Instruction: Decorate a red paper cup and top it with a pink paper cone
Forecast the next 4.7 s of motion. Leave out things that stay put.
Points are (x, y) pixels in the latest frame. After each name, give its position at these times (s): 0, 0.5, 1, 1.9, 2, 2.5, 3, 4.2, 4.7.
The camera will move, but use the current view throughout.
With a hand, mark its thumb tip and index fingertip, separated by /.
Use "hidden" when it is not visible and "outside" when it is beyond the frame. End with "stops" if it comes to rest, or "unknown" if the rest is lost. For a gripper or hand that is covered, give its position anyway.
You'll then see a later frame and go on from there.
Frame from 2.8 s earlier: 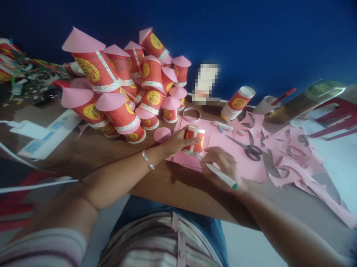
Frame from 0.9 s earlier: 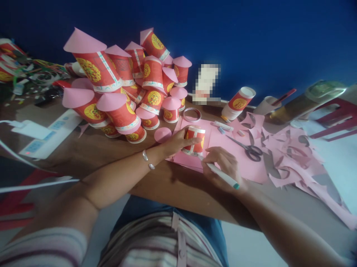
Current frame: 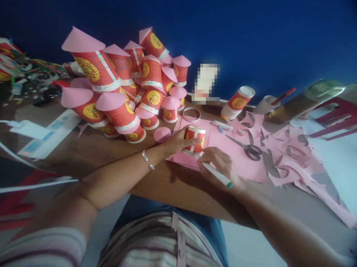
white marker with green end: (216, 174) (225, 174) (220, 172) (222, 170) (221, 170) (220, 169) (218, 167) (220, 147) (219, 173)
right hand: (201, 161)/(199, 165) (204, 160)/(205, 163) (202, 162)/(201, 164) (204, 160)/(199, 161) (204, 160)/(200, 161) (203, 159)/(202, 159) (203, 160)/(201, 156) (213, 144)/(214, 151) (203, 161)/(204, 163)

